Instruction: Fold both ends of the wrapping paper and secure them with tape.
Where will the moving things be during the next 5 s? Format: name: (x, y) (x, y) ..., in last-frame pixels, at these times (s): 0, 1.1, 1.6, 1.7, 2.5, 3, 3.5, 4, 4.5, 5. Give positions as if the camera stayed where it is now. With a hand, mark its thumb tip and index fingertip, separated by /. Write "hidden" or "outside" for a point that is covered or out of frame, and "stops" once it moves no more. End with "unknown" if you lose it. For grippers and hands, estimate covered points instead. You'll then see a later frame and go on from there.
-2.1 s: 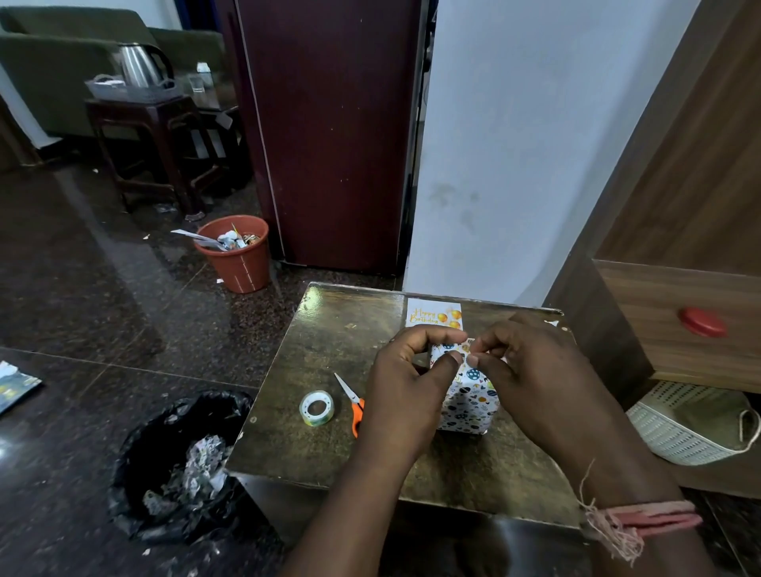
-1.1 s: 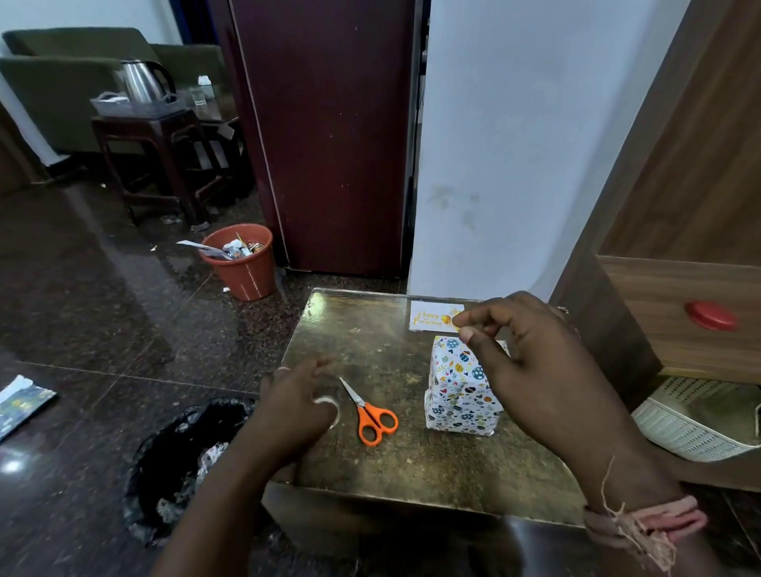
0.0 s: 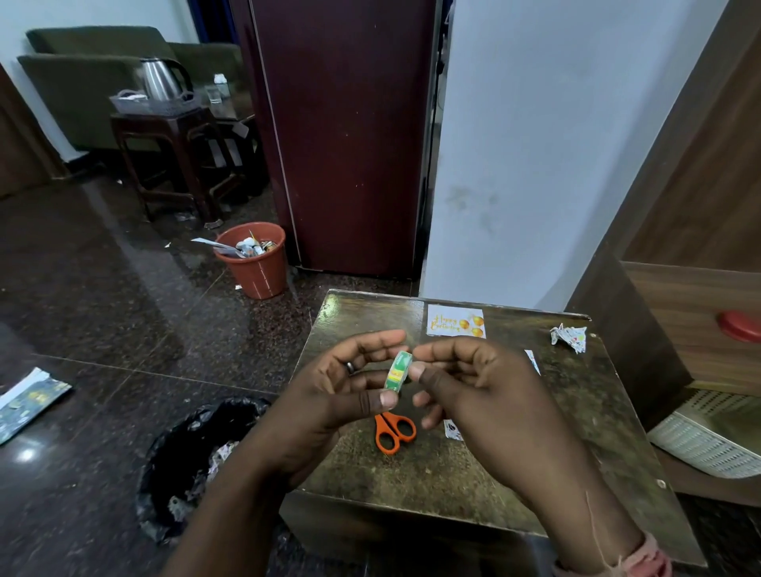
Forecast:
small roll of clear tape: (398, 371) (364, 385) (365, 418) (365, 417) (325, 388) (323, 382) (317, 374) (303, 375) (308, 384) (312, 388)
orange-handled scissors: (390, 425) (390, 425) (390, 425) (390, 425) (379, 419) (380, 402) (354, 392) (352, 414) (357, 415) (362, 404)
left hand: (395, 401)/(401, 339) (391, 392)/(409, 353) (397, 394)/(416, 361) (392, 392)/(416, 363) (346, 360)/(374, 346) (347, 362)/(375, 344) (336, 354)/(360, 336) (322, 352)/(364, 347) (329, 359)/(369, 357) (334, 365)/(372, 356)
right hand: (416, 366)/(414, 360) (413, 355)/(424, 343) (418, 359)/(424, 356) (418, 363)/(420, 364) (394, 423)/(395, 433) (381, 415)/(393, 447) (358, 414)/(352, 435) (349, 453)/(345, 460) (358, 450)/(351, 457) (371, 430)/(362, 445)

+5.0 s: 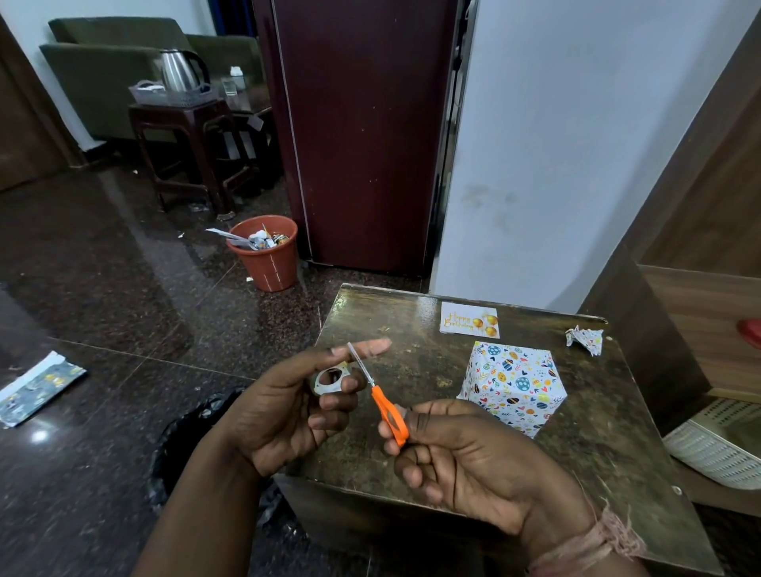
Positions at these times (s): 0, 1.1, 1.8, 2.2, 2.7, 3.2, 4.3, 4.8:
small roll of clear tape: (331, 379) (357, 364) (366, 382) (369, 365) (345, 380) (361, 398) stops
orange-handled scissors: (380, 397) (399, 408) (411, 377) stops
piece of clear tape: hidden (373, 314) (389, 337) (386, 323) hidden hidden (527, 327) (551, 329)
left hand: (353, 358)/(389, 350) (370, 372)/(382, 319) (380, 403)/(397, 339) (392, 385)/(393, 328) (369, 390)/(351, 339) (388, 373)/(389, 341) (454, 372)/(459, 330) (516, 390)/(508, 344)
right hand: (387, 424)/(378, 437) (406, 413)/(407, 408) (388, 373)/(381, 384) (393, 375)/(381, 379) (393, 376)/(386, 371) (400, 365)/(404, 355) (543, 320)/(538, 328) (572, 328)/(564, 334)

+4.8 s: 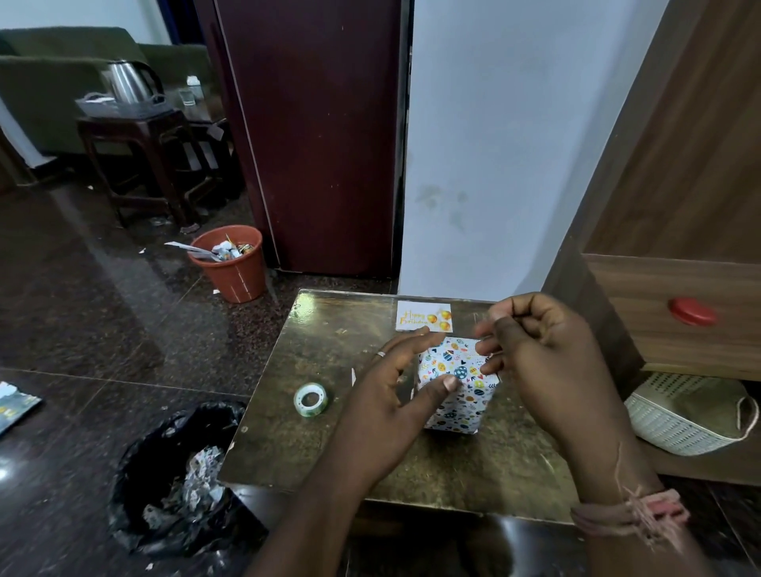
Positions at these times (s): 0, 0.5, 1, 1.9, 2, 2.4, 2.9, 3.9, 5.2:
small roll of clear tape: (310, 400) (310, 400) (310, 400) (310, 400) (310, 400) (310, 400) (310, 400) (344, 375) (354, 360)
piece of clear tape: (482, 319) (490, 320) (481, 346) hidden hidden hidden hidden hidden hidden
left hand: (452, 378)/(445, 336) (452, 378)/(446, 339) (453, 381)/(453, 351) (454, 380)/(454, 348) (455, 381)/(455, 350) (454, 385)/(454, 354) (440, 383)/(436, 333) (348, 402)/(347, 341) (345, 372)/(355, 347)
right hand: (500, 316)/(492, 322) (508, 318)/(499, 323) (481, 334)/(486, 339) (480, 346)/(493, 373) (479, 348)/(492, 374) (479, 360)/(496, 362) (493, 345)/(494, 358) (368, 352)/(369, 365) (364, 358)/(360, 355)

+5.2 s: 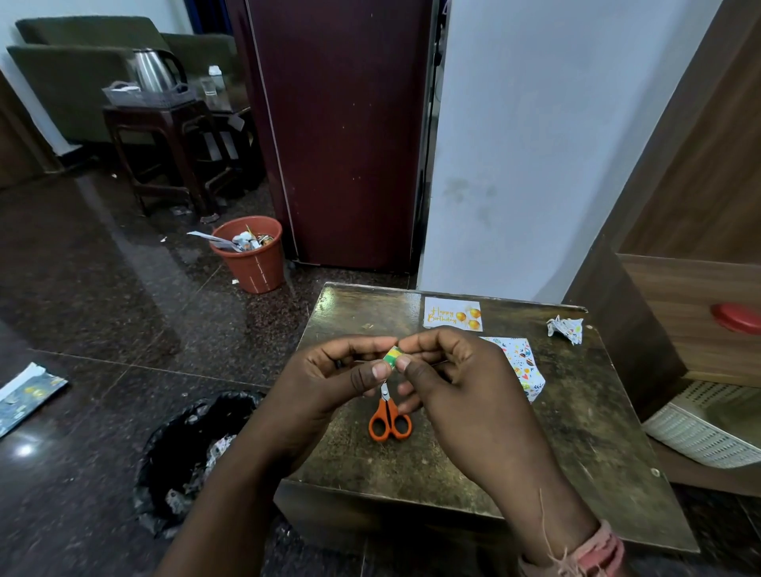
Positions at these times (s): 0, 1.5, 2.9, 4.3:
left hand: (383, 370)/(391, 345) (389, 375)/(393, 345) (387, 370)/(387, 354) (359, 376)/(391, 348)
right hand: (402, 356)/(399, 354) (406, 361)/(404, 355) (393, 346)/(401, 331) (376, 363)/(396, 335)

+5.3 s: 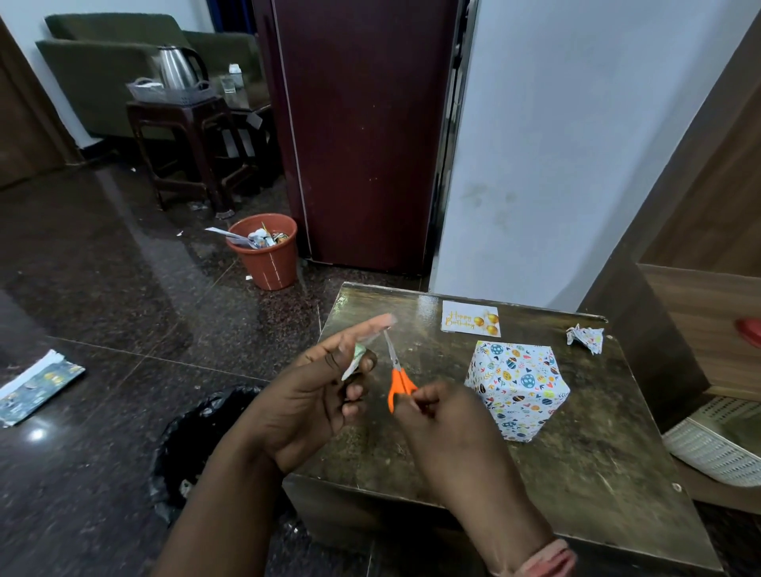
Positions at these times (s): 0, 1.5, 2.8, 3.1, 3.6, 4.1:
small roll of clear tape: (354, 360) (339, 355) (362, 353) (372, 361) (380, 374) (379, 372)
orange-handled scissors: (398, 374) (376, 382) (403, 395) (407, 394) (409, 412) (409, 412)
piece of clear tape: hidden hidden (388, 315) (393, 321) (397, 328) (398, 335)
left hand: (366, 343)/(392, 321) (332, 317)/(381, 317) (379, 366)/(392, 315) (390, 385)/(400, 324) (397, 397)/(404, 327) (405, 394)/(409, 335)
right hand: (394, 397)/(403, 422) (365, 420)/(362, 427) (397, 409)/(396, 420) (423, 418)/(414, 413) (393, 360)/(386, 360) (395, 362)/(390, 370)

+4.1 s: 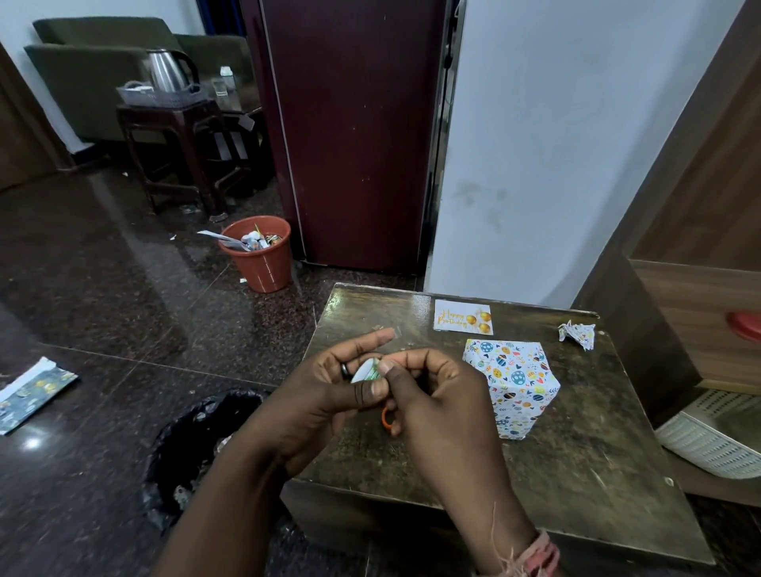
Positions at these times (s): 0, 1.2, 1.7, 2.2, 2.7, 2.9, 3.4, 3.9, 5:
small roll of clear tape: (367, 372) hidden hidden hidden (351, 398) stops
piece of clear tape: (388, 334) hidden (429, 347) (511, 312) (500, 346) (503, 349) hidden hidden hidden
left hand: (394, 394)/(399, 334) (385, 373)/(381, 345) (416, 374)/(432, 345) (435, 353)/(430, 309) (487, 365)/(489, 333) (488, 368)/(493, 336) (493, 358)/(499, 341) (499, 365)/(497, 341) (503, 379)/(496, 342)
right hand: (385, 362)/(379, 370) (395, 350)/(389, 366) (441, 340)/(444, 331) (518, 314)/(517, 324) (510, 345)/(513, 351) (521, 349)/(516, 352) (513, 356)/(503, 363) (499, 361)/(495, 361) (504, 348)/(501, 348)

